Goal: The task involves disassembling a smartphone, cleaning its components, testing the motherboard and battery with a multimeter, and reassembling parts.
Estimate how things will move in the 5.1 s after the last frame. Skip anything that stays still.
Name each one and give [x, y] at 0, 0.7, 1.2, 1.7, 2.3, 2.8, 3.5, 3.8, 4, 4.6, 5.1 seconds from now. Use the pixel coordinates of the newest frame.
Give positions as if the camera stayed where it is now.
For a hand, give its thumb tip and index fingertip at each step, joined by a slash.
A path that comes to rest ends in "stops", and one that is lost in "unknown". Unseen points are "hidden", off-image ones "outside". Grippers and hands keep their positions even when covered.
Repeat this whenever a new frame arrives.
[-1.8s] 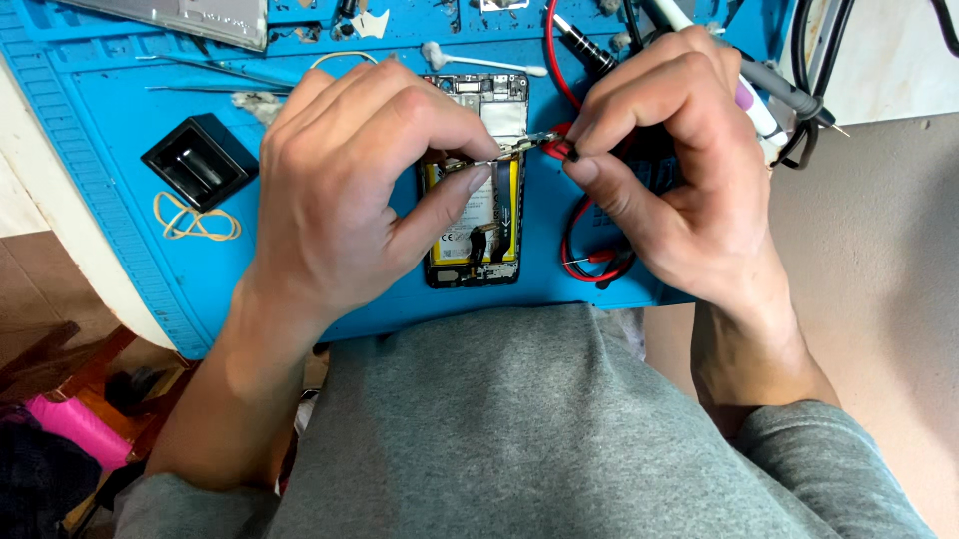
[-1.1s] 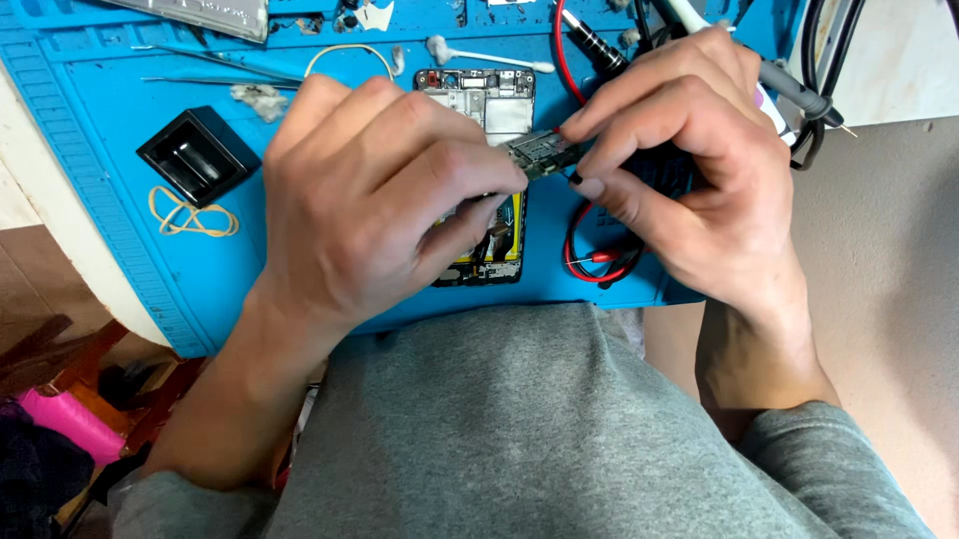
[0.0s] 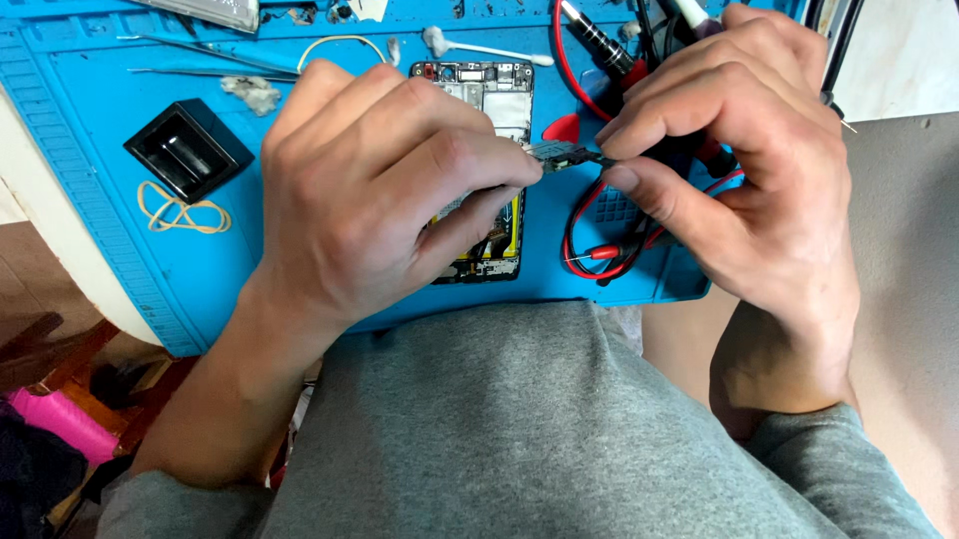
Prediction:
green smartphone motherboard: [548, 156] [550, 158] [553, 161] [555, 162] [557, 169] [564, 194] [579, 208] [592, 225] [595, 236] [591, 249] [578, 249]
left hand: [527, 147]/[522, 159] [524, 150]/[534, 167] [528, 153]/[532, 166] [531, 148]/[534, 169] [533, 155]/[531, 178] [539, 211]/[538, 212] [563, 217]/[551, 228] [571, 229]/[565, 233] [568, 245]/[567, 245] [566, 253]/[563, 247] [548, 247]/[535, 216]
right hand: [607, 158]/[617, 152] [597, 142]/[609, 153] [597, 151]/[607, 162] [601, 161]/[613, 174] [604, 161]/[610, 176] [608, 185]/[625, 179] [610, 206]/[632, 187] [615, 232]/[632, 204] [625, 235]/[644, 214] [610, 251]/[640, 216] [602, 280]/[645, 196]

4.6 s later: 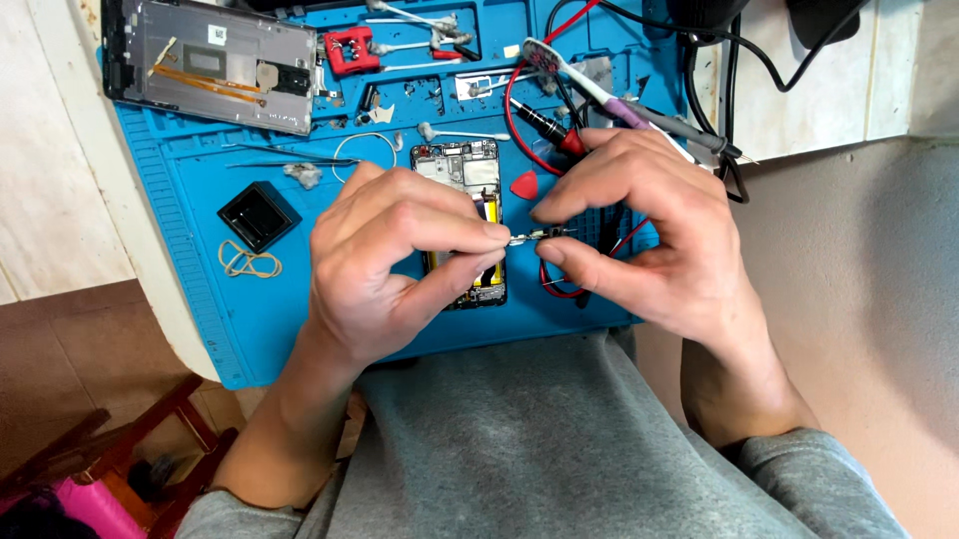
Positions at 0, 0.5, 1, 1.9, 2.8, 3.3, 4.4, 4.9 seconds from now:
green smartphone motherboard: [521, 238] [512, 239] [507, 226] [470, 185] [452, 181] [471, 224] [478, 241] [462, 218]
left hand: [502, 240]/[497, 234] [489, 236]/[478, 217] [486, 228]/[474, 210] [450, 196]/[436, 174] [460, 214]/[426, 147] [476, 241]/[449, 200] [425, 241]/[450, 252] [437, 220]/[422, 221]
right hand: [538, 242]/[554, 216] [536, 264]/[553, 201] [536, 240]/[537, 192] [501, 191]/[508, 181] [502, 186]/[497, 154] [512, 218]/[524, 178] [533, 243]/[535, 239] [520, 225]/[526, 178]

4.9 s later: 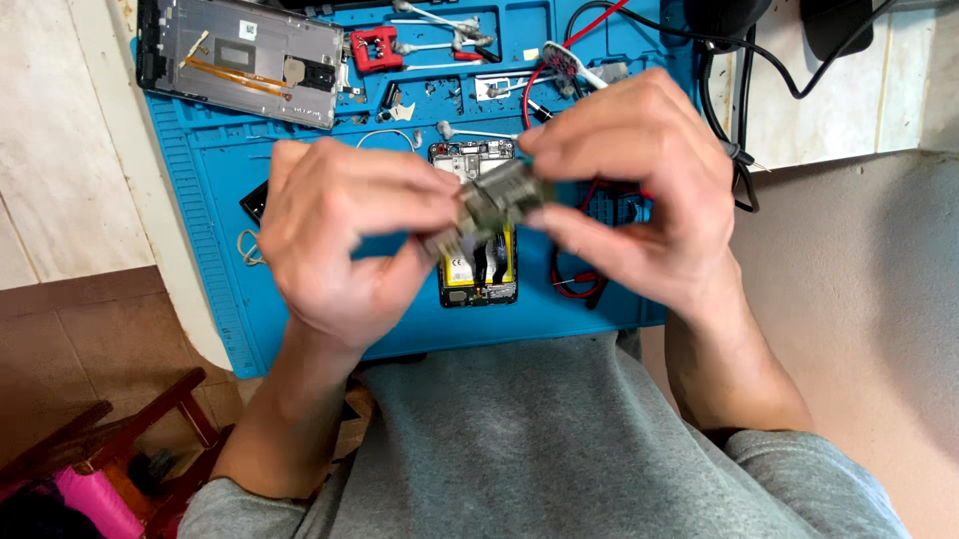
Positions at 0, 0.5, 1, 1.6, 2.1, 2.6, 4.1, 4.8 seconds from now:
green smartphone motherboard: [485, 208] [462, 156] [462, 151] [472, 172] stops
left hand: [461, 209]/[446, 211] [445, 178]/[437, 111] [443, 184]/[423, 102] [452, 223]/[430, 131] [452, 229]/[447, 138] [454, 226]/[446, 141] [445, 214]/[487, 197] [457, 209]/[472, 200]
right hand: [543, 216]/[549, 171] [508, 135]/[509, 97] [490, 126]/[494, 102] [503, 151]/[505, 137] [506, 147]/[493, 135] [506, 148]/[497, 140] [497, 177]/[508, 134] [511, 190]/[535, 168]

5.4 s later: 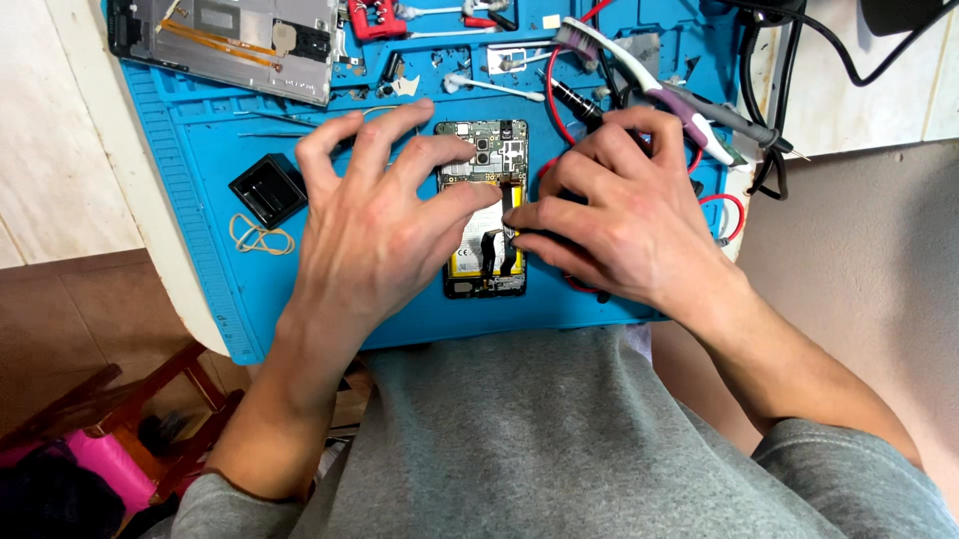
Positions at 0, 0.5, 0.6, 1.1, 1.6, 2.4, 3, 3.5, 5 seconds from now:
left hand: [480, 190]/[484, 200] [480, 192]/[495, 197] [477, 191]/[495, 197] [468, 185]/[505, 185] [475, 187]/[508, 187] [486, 178]/[510, 179] [483, 199]/[492, 186] [491, 191]/[487, 198] [487, 198]/[508, 194]
right hand: [505, 237]/[506, 209] [510, 263]/[503, 229] [508, 262]/[501, 230] [508, 269]/[510, 243] [508, 263]/[526, 250] [513, 267]/[528, 254] [516, 252]/[528, 240] [508, 184]/[516, 161] [521, 194]/[535, 169]

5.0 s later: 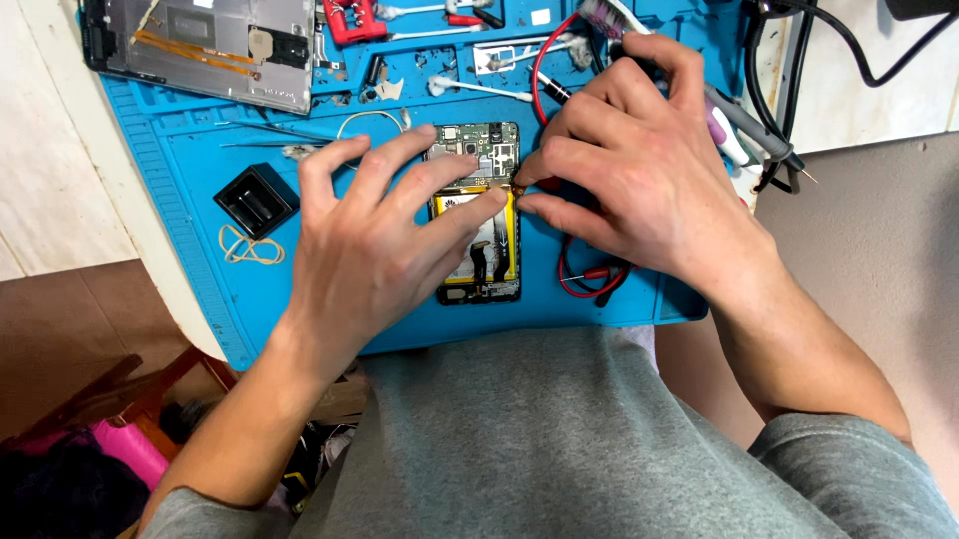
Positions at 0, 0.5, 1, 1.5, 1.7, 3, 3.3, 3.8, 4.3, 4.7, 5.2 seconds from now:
left hand: [477, 204]/[498, 201] [478, 209]/[498, 202] [482, 205]/[501, 197] [479, 205]/[500, 193] [476, 208]/[496, 200] [476, 204]/[492, 200] [474, 204]/[490, 197] [480, 208]/[486, 198] [509, 189]/[482, 194] [506, 179]/[494, 193] [510, 191]/[493, 195]
right hand: [511, 201]/[526, 173] [508, 199]/[528, 171] [509, 199]/[531, 172] [509, 200]/[531, 173] [511, 199]/[531, 175] [503, 204]/[506, 175] [506, 197]/[519, 178] [502, 219]/[514, 172] [506, 190]/[525, 167] [509, 193]/[530, 170] [510, 191]/[534, 171]

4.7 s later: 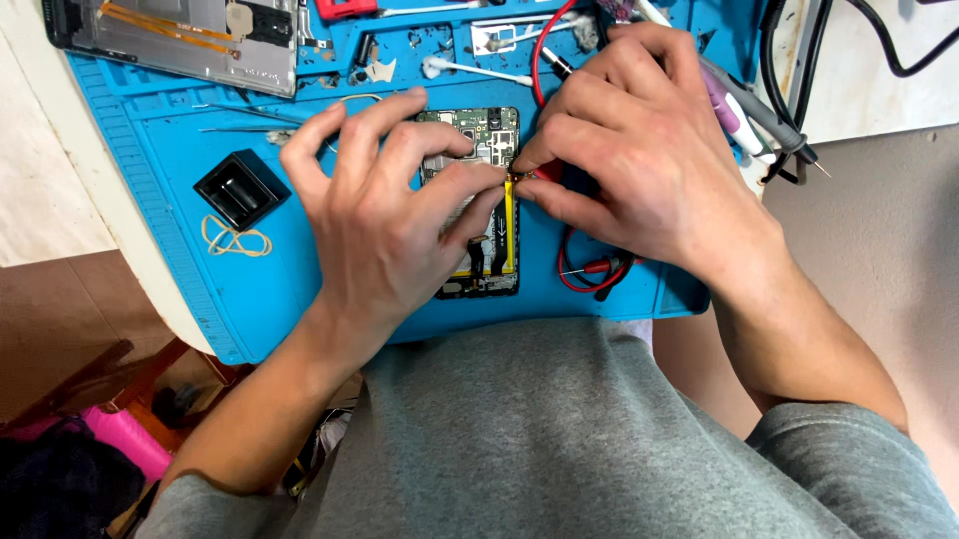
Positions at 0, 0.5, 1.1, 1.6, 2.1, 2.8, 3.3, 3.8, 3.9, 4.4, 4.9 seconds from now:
left hand: [506, 168]/[492, 183] [509, 182]/[491, 185] [506, 183]/[500, 186] [492, 188]/[502, 180] [488, 188]/[501, 183] [485, 193]/[499, 180] [490, 197]/[497, 178] [505, 171]/[488, 181] [506, 170]/[493, 175] [499, 183]/[506, 170] [481, 182]/[504, 171]
right hand: [507, 183]/[530, 159] [509, 182]/[534, 160] [511, 181]/[527, 156] [504, 175]/[509, 161] [503, 176]/[510, 164] [500, 173]/[512, 164] [500, 172]/[518, 165] [507, 184]/[526, 156] [508, 183]/[532, 157] stops

